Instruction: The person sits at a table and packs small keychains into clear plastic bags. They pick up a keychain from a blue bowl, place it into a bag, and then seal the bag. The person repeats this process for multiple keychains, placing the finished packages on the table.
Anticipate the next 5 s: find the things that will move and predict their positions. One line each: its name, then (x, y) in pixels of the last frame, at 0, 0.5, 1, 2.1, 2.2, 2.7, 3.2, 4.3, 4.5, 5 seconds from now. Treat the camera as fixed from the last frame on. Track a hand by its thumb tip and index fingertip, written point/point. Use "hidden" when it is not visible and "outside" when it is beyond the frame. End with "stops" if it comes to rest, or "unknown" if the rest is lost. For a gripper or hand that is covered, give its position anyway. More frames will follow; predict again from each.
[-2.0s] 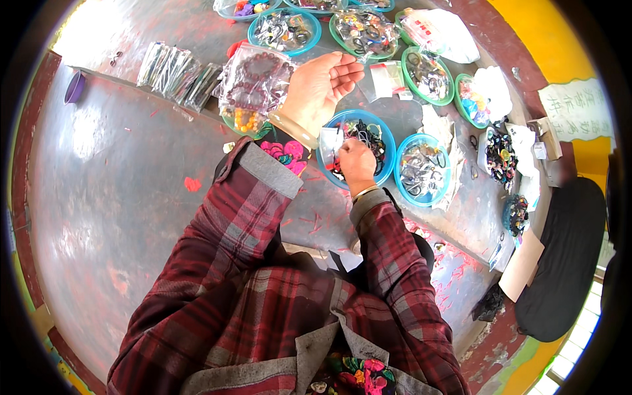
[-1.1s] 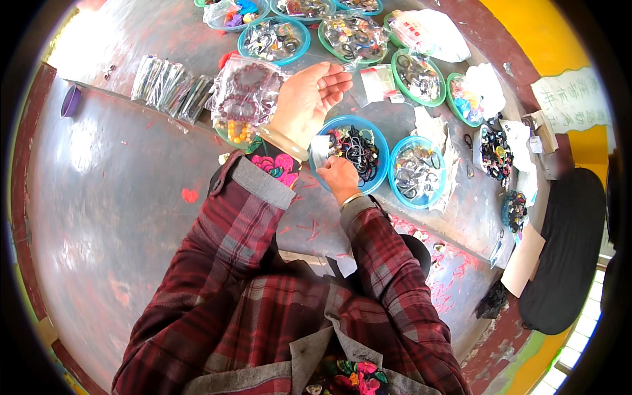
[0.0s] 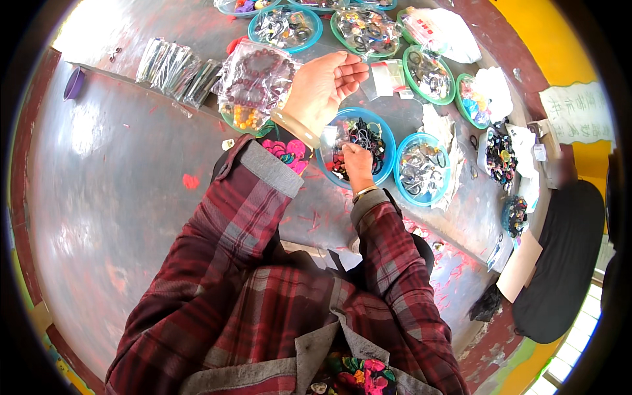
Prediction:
small clear plastic bag with red strip: (369, 77) (383, 72) (394, 137) (413, 114) (412, 113) (413, 115) (407, 115) (409, 108) stops
small keychain: (345, 147) (371, 144) (396, 144) (404, 131) (404, 132) (404, 134) (398, 134) stops
left hand: (342, 54)/(354, 60) (381, 87)/(382, 84) (390, 147)/(386, 146) (401, 118)/(400, 121) (400, 118)/(400, 121) (399, 121)/(400, 123) (396, 124)/(396, 125) (396, 114)/(396, 118) stops
right hand: (344, 145)/(340, 143) (379, 139)/(377, 142) (407, 145)/(407, 144) (415, 133)/(410, 130) (415, 134)/(409, 131) (412, 136)/(411, 137) (409, 134)/(409, 134) (409, 127)/(408, 128) (407, 130)/(405, 130) (403, 135)/(409, 138)

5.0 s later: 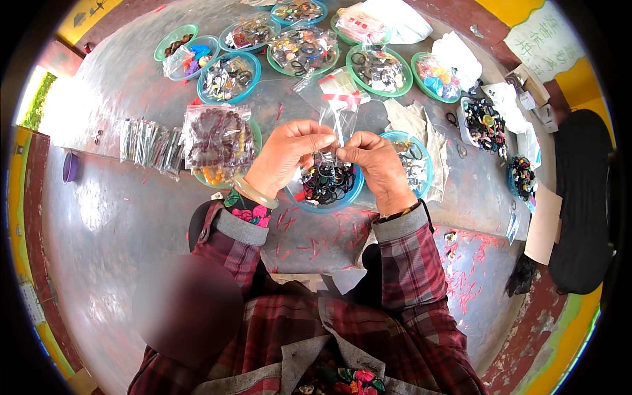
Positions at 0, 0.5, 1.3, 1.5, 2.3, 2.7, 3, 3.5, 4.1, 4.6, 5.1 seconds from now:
small clear plastic bag with red strip: (339, 120) (325, 122) (350, 119) (348, 117) (334, 119) (335, 129) (335, 144) (343, 133) (342, 138) (345, 127) (344, 126)
small keychain: (332, 152) (329, 149) (339, 149) (337, 147) (330, 142) (330, 145) (332, 149) (332, 143) (335, 144) (330, 140) (328, 138)
left hand: (326, 137)/(330, 137) (327, 143)/(330, 143) (333, 150)/(330, 153) (331, 148)/(329, 150) (325, 138)/(328, 138) (326, 145)/(324, 140) (328, 149)/(327, 142) (322, 130)/(329, 129) (323, 129)/(331, 128) (320, 129)/(327, 130) (320, 131)/(327, 131)
right hand: (342, 151)/(348, 153) (336, 148)/(342, 149) (349, 135)/(348, 136) (344, 139)/(343, 140) (350, 138)/(355, 132) (344, 146)/(350, 127) (343, 150)/(347, 140) (364, 130)/(361, 131) (358, 137)/(350, 139) (370, 126)/(354, 130) (369, 125)/(352, 131)

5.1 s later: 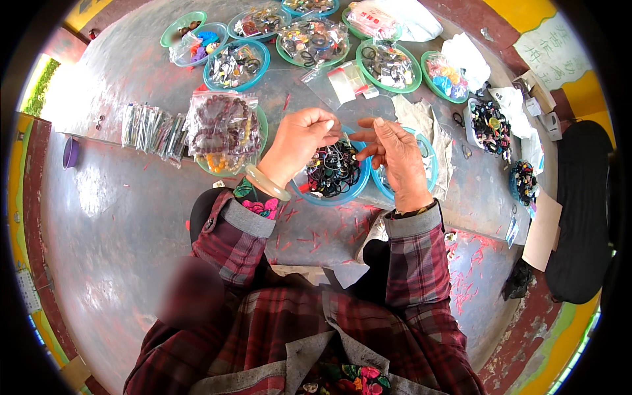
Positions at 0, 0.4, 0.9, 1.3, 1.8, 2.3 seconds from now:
left hand: (330, 122)/(337, 122) (329, 120)/(333, 121) (338, 121)/(343, 123) (339, 121)/(346, 121) (327, 112)/(337, 116) (348, 132)/(347, 118)
right hand: (382, 118)/(363, 124) (380, 118)/(362, 124) (374, 127)/(358, 131) (379, 123)/(359, 133) (367, 132)/(359, 128) (361, 144)/(358, 138)

